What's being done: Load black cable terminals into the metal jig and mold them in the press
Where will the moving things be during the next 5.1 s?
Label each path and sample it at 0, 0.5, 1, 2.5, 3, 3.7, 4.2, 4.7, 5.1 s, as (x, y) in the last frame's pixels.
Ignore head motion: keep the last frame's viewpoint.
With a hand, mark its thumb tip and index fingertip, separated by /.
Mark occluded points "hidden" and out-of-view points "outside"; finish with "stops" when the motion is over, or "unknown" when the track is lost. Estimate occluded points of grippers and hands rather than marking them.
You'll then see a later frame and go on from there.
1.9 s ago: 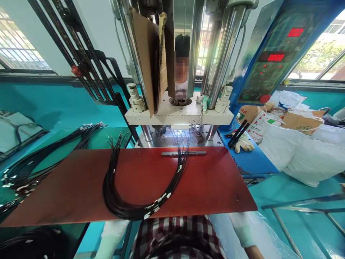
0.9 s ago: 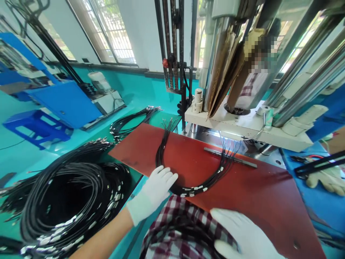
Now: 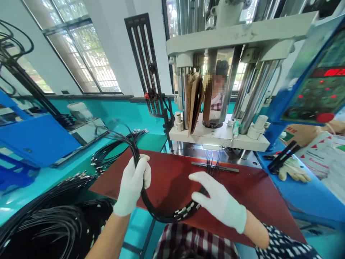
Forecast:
bundle of black cables: (161, 217) (200, 257) outside (210, 256) (209, 256) outside (208, 255) (207, 251) (205, 251)
metal jig bar: (215, 167) (215, 167) (220, 167) (202, 175) stops
left hand: (146, 157)/(150, 158) outside/(246, 241) (214, 153)/(220, 155) (206, 165)/(204, 180) (210, 164)/(209, 176) (209, 168)/(206, 178) (208, 168)/(208, 179) (207, 169)/(207, 180) (207, 168)/(205, 178)
right hand: (193, 194)/(190, 177) (283, 185)/(282, 180) (236, 195)/(232, 203) (207, 186)/(206, 195) (204, 189)/(208, 198) (203, 195)/(204, 201) (204, 192)/(212, 198) (203, 190)/(208, 197) (204, 189)/(207, 190)

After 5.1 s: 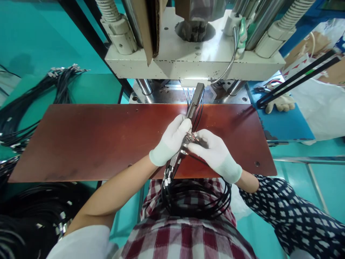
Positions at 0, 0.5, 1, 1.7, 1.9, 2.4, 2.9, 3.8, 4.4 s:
bundle of black cables: (194, 212) (195, 211) (196, 209) (196, 210) (196, 210) (197, 211) (196, 209) (198, 210) (201, 211)
metal jig bar: (187, 125) (187, 129) (190, 129) (187, 126) (187, 127) (188, 127) (188, 127) (190, 128) (192, 132)
left hand: (193, 119)/(190, 132) (192, 118)/(192, 134) (196, 123)/(187, 135) (190, 119)/(190, 133) (192, 120)/(190, 135) (192, 119)/(191, 134) (194, 123)/(186, 133) (194, 123)/(193, 134) (197, 127)/(194, 138)
right hand: (188, 146)/(192, 145) (192, 140)/(200, 149) (191, 143)/(195, 148) (195, 139)/(193, 134) (198, 135)/(196, 136) (195, 132)/(195, 134) (192, 136)/(198, 142) (198, 133)/(194, 135) (201, 134)/(208, 142)

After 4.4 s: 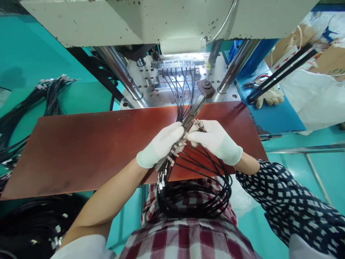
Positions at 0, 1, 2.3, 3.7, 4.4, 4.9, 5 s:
metal jig bar: (181, 133) (183, 131) (166, 121) (179, 134) (179, 139) stops
left hand: (184, 128)/(184, 140) (186, 132)/(181, 140) (166, 117)/(172, 124) (186, 131)/(181, 141) (185, 135)/(188, 141) (188, 136)/(184, 143) (189, 135)/(182, 143)
right hand: (189, 135)/(196, 142) (191, 130)/(198, 138) (208, 150)/(206, 152) (203, 131)/(210, 133) (209, 129)/(208, 130) (204, 124)/(212, 137) (204, 124)/(210, 136)

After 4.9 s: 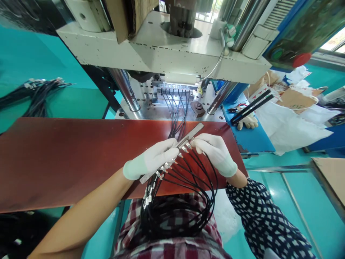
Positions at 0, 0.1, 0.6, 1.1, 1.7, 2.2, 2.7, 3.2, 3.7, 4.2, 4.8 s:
bundle of black cables: (175, 229) (175, 230) (173, 228) (171, 227) (171, 227) (170, 228) (167, 227) (166, 227) (164, 230) (163, 230) (173, 237)
left hand: (180, 150)/(175, 156) (181, 149)/(173, 156) (181, 148)/(170, 154) (180, 147)/(170, 154) (180, 147)/(171, 154) (180, 145)/(171, 154) (178, 145)/(169, 152) (177, 145)/(169, 152) (177, 145)/(169, 152) (176, 144)/(170, 152) (180, 146)/(172, 153)
right hand: (194, 140)/(201, 153) (194, 140)/(199, 151) (196, 142)/(197, 148) (194, 144)/(195, 138) (191, 147)/(191, 144) (187, 149)/(188, 148) (179, 157)/(181, 153) (175, 163)/(177, 162) (172, 166)/(175, 166) (167, 172)/(169, 170) (192, 138)/(185, 134)

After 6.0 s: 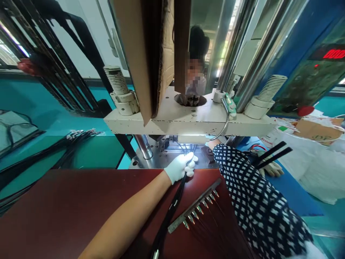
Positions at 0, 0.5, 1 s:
bundle of black cables: (164, 227) (158, 238) outside
left hand: (194, 152)/(196, 159) (195, 154)/(194, 165) (103, 215)/(109, 233)

